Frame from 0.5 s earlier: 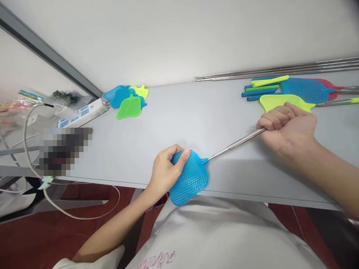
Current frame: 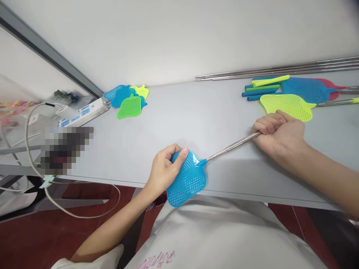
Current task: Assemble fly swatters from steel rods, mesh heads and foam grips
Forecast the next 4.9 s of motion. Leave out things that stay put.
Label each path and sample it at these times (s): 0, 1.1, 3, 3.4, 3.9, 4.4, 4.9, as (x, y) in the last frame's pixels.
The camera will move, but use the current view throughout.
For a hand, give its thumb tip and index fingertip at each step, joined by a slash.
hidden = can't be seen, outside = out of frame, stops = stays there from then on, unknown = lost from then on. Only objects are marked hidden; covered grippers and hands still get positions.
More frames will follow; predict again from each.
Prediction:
blue mesh fly swatter with steel rod: (199, 167) (190, 146) (187, 152) (187, 152) (187, 151) (193, 150) (202, 160)
left hand: (187, 150)/(179, 162) (182, 212)/(193, 202) unknown
right hand: (274, 114)/(283, 125) (280, 107)/(288, 117) (264, 112)/(272, 121) (265, 111)/(273, 121) (265, 111)/(273, 121) (273, 108)/(281, 118) (282, 97)/(292, 112)

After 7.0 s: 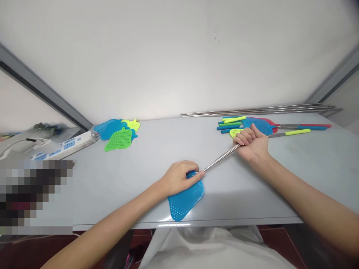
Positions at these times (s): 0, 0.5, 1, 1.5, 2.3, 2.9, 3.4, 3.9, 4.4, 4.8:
blue mesh fly swatter with steel rod: (195, 183) (185, 182) (180, 164) (172, 162) (169, 170) (172, 166) (166, 152) (168, 138) (170, 137) (170, 134)
left hand: (204, 173)/(195, 179) (202, 169)/(199, 172) (202, 162)/(200, 165) (193, 166)/(198, 165) (193, 165)/(195, 167) (193, 164)/(191, 168) (185, 147)/(187, 152) (187, 134)/(189, 139) (187, 137)/(189, 138) (186, 134)/(190, 133)
right hand: (251, 124)/(254, 138) (246, 127)/(250, 142) (235, 134)/(241, 146) (226, 139)/(230, 150) (223, 144)/(228, 155) (222, 137)/(226, 150) (227, 130)/(221, 131) (232, 114)/(230, 115) (228, 117)/(226, 119) (231, 118)/(229, 120)

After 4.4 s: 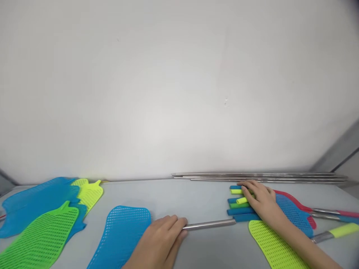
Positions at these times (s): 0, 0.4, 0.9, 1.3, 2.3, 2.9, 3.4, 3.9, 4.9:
blue foam grip: (240, 187) (246, 191) (265, 178) (256, 187) (249, 200) (249, 202) (246, 201) (232, 207) (230, 209)
left hand: (184, 233)/(187, 231) (184, 233)/(190, 224) (185, 233)/(189, 224) (183, 234)/(185, 232) (183, 230)/(180, 231) (183, 228)/(181, 228) (182, 228)/(180, 228) (183, 227)/(181, 226) (182, 229)/(182, 230)
right hand: (242, 188)/(237, 187) (246, 190)/(242, 190) (268, 180)/(264, 176) (257, 180)/(259, 182) (255, 189)/(256, 191) (253, 190)/(256, 195) (251, 189)/(251, 194) (241, 199)/(235, 202) (238, 205)/(231, 206)

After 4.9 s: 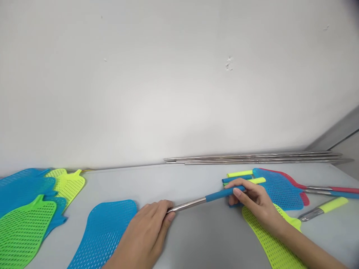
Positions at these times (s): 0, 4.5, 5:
blue mesh fly swatter with steel rod: (140, 223) (146, 250) (139, 252)
left hand: (174, 216)/(174, 216) (190, 266)/(178, 264) (186, 258)/(178, 260)

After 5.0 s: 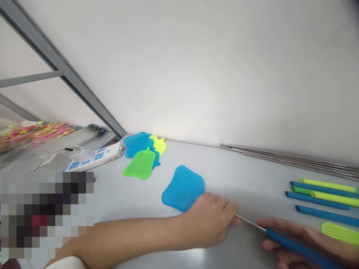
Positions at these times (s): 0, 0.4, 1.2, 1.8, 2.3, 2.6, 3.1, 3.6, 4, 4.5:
blue mesh fly swatter with steel rod: (199, 198) (199, 196) (198, 204) (198, 204) (199, 204) (200, 203) (200, 207) stops
blue foam grip: hidden (308, 253) (310, 256) (310, 257) (310, 257) (308, 261) (304, 267) outside stops
left hand: (237, 221)/(228, 219) (234, 218)/(227, 219) (234, 224)/(229, 228) (233, 223)/(229, 227) (232, 224)/(229, 227) (234, 226)/(229, 228) (232, 235)/(232, 239) (235, 237)/(232, 240) (234, 236)/(232, 239) (239, 237)/(232, 238)

